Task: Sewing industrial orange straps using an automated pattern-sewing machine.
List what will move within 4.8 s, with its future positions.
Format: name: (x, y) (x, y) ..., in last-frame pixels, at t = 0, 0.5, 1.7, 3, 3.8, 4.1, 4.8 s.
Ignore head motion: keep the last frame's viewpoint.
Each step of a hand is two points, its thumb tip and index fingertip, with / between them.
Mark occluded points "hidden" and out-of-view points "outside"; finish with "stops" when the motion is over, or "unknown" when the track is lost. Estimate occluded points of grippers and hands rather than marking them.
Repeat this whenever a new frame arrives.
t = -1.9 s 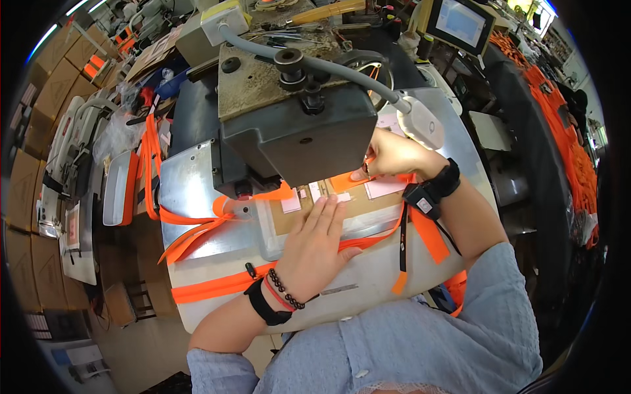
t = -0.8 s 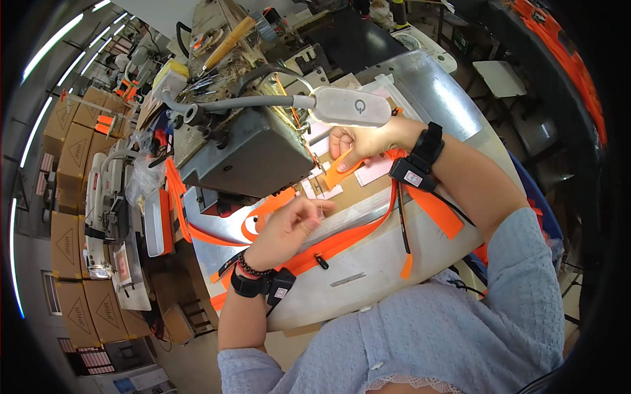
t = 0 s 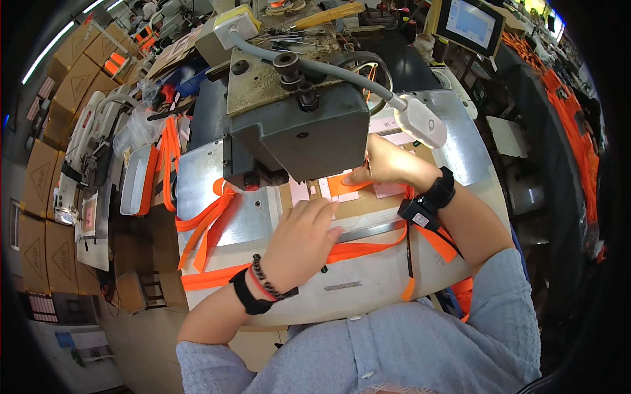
orange zippered strap with black label: (390, 243) (391, 245) (381, 178) (392, 174) (411, 166) (420, 156) (411, 179)
left hand: (338, 233)/(335, 204) (351, 228)/(339, 185) (351, 231)/(339, 192) (313, 207)/(333, 190) (314, 210)/(338, 190) (315, 211)/(336, 189) (320, 216)/(338, 188)
right hand: (346, 182)/(354, 169) (347, 183)/(352, 165) (368, 243)/(350, 194) (437, 148)/(432, 138) (451, 140)/(446, 129) (482, 120)/(478, 112) (432, 179)/(427, 174)

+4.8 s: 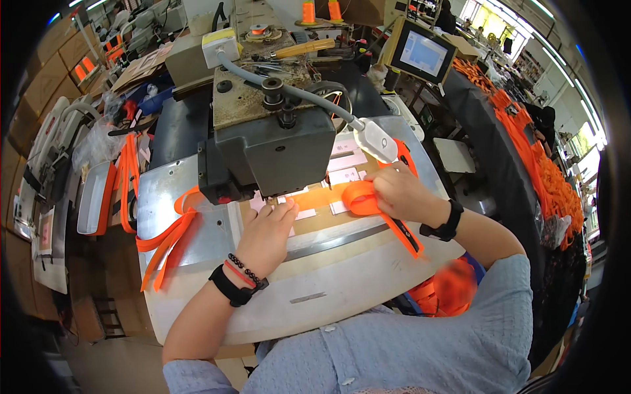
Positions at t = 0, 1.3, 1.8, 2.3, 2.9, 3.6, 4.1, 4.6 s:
orange zippered strap with black label: (363, 197) (362, 194) (365, 206) (370, 189) (376, 201) (352, 198) (349, 191) (347, 192)
left hand: (278, 236)/(295, 209) (268, 232)/(286, 210) (271, 233)/(289, 210) (273, 233)/(292, 210) (275, 237)/(293, 214) (276, 244)/(291, 213) (281, 233)/(291, 210) (275, 245)/(284, 218)
right hand: (383, 196)/(378, 192) (388, 138)/(393, 137) (349, 209)/(339, 198) (387, 287)/(354, 270) (333, 201)/(338, 204) (310, 200)/(321, 199) stops

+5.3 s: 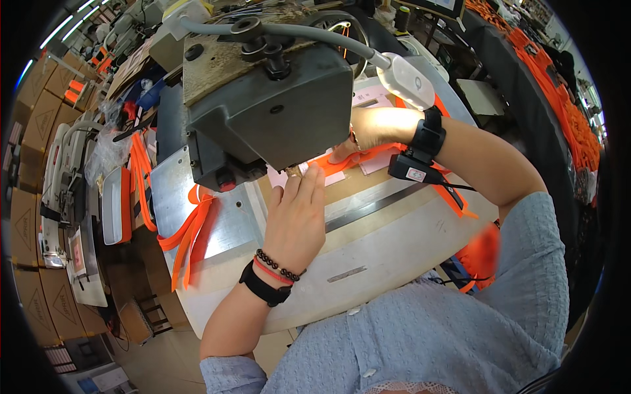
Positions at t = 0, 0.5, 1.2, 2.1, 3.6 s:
orange zippered strap with black label: (380, 151) (377, 148) (366, 147) (388, 139) (400, 120)
left hand: (310, 210)/(318, 173) (311, 199)/(319, 169) (330, 185)/(328, 171) (298, 207)/(312, 176) (308, 206)/(320, 183)
right hand: (336, 163)/(345, 157) (339, 160)/(348, 156) (352, 149)/(356, 139) (453, 201)/(460, 190) (336, 161)/(338, 156)

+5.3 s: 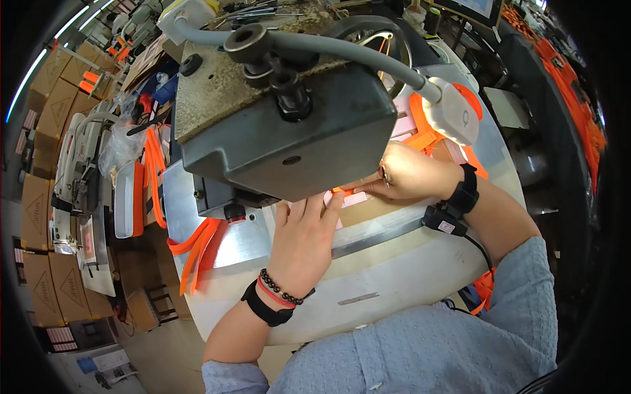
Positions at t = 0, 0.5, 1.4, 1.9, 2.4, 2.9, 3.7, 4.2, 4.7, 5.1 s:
orange zippered strap with black label: (419, 140) (421, 141) (424, 139) (423, 140) (420, 148) (423, 148) (391, 173) (382, 175) (402, 163) (401, 162)
right hand: (359, 196)/(348, 187) (361, 197)/(351, 190) (362, 192)/(346, 189) (360, 197)/(347, 191) (448, 209)/(439, 205) (482, 132)/(473, 139) (399, 193)/(395, 181) (382, 198)/(372, 192) (423, 169)/(412, 164) (432, 168)/(403, 166)

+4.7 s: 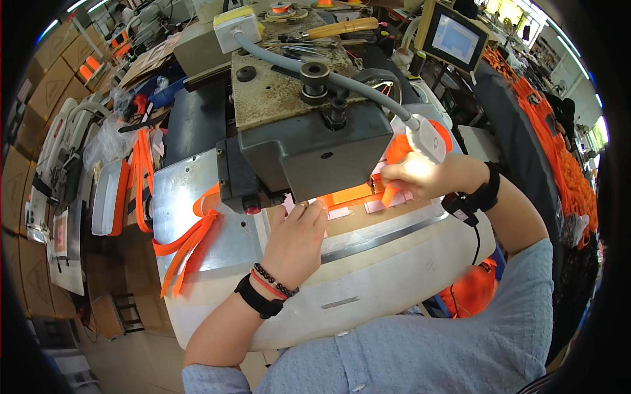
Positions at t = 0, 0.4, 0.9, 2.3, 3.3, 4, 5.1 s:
orange zippered strap with black label: (380, 184) (380, 183) (374, 196) (350, 200) (350, 200) (391, 176) (392, 174)
left hand: (309, 239)/(322, 212) (311, 239)/(323, 211) (318, 231)/(332, 200) (307, 242)/(324, 215) (302, 242)/(322, 210) (305, 231)/(323, 210) (318, 235)/(310, 194)
right hand: (397, 190)/(389, 186) (405, 190)/(381, 187) (386, 202)/(378, 194) (334, 201)/(335, 185) (330, 201)/(329, 184) (351, 212)/(339, 201) (347, 213)/(334, 203)

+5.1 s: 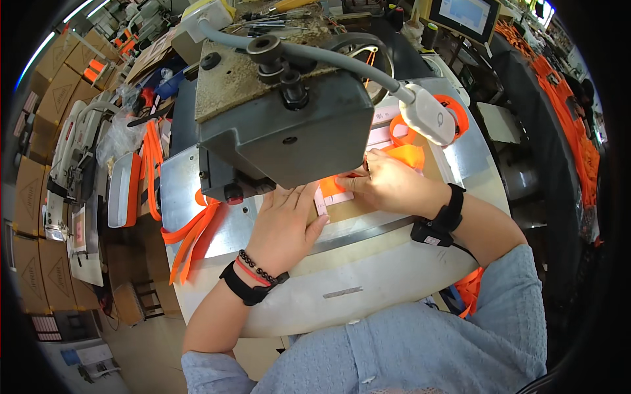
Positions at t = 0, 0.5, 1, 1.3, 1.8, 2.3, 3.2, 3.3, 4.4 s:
orange zippered strap with black label: (402, 155) (404, 155) (404, 149) (403, 146) (400, 133) (372, 149) (227, 289) (220, 293) (280, 301)
folded orange webbing strap: (197, 226) (197, 226) (197, 226) (197, 226) (197, 226) (197, 226) (197, 226) (197, 226) (145, 253)
left hand: (323, 220)/(313, 177) (325, 226)/(319, 186) (324, 224)/(319, 183) (322, 218)/(316, 180) (317, 209)/(307, 183) (315, 217)/(312, 182) (217, 250)/(219, 251) (207, 255)/(209, 256) (205, 226)/(205, 195)
right hand: (355, 196)/(341, 185) (357, 195)/(343, 184) (356, 191)/(341, 182) (354, 187)/(339, 177) (354, 177)/(339, 165) (376, 160)/(359, 145) (385, 245)/(370, 232) (394, 242)/(378, 230) (343, 222)/(341, 247)

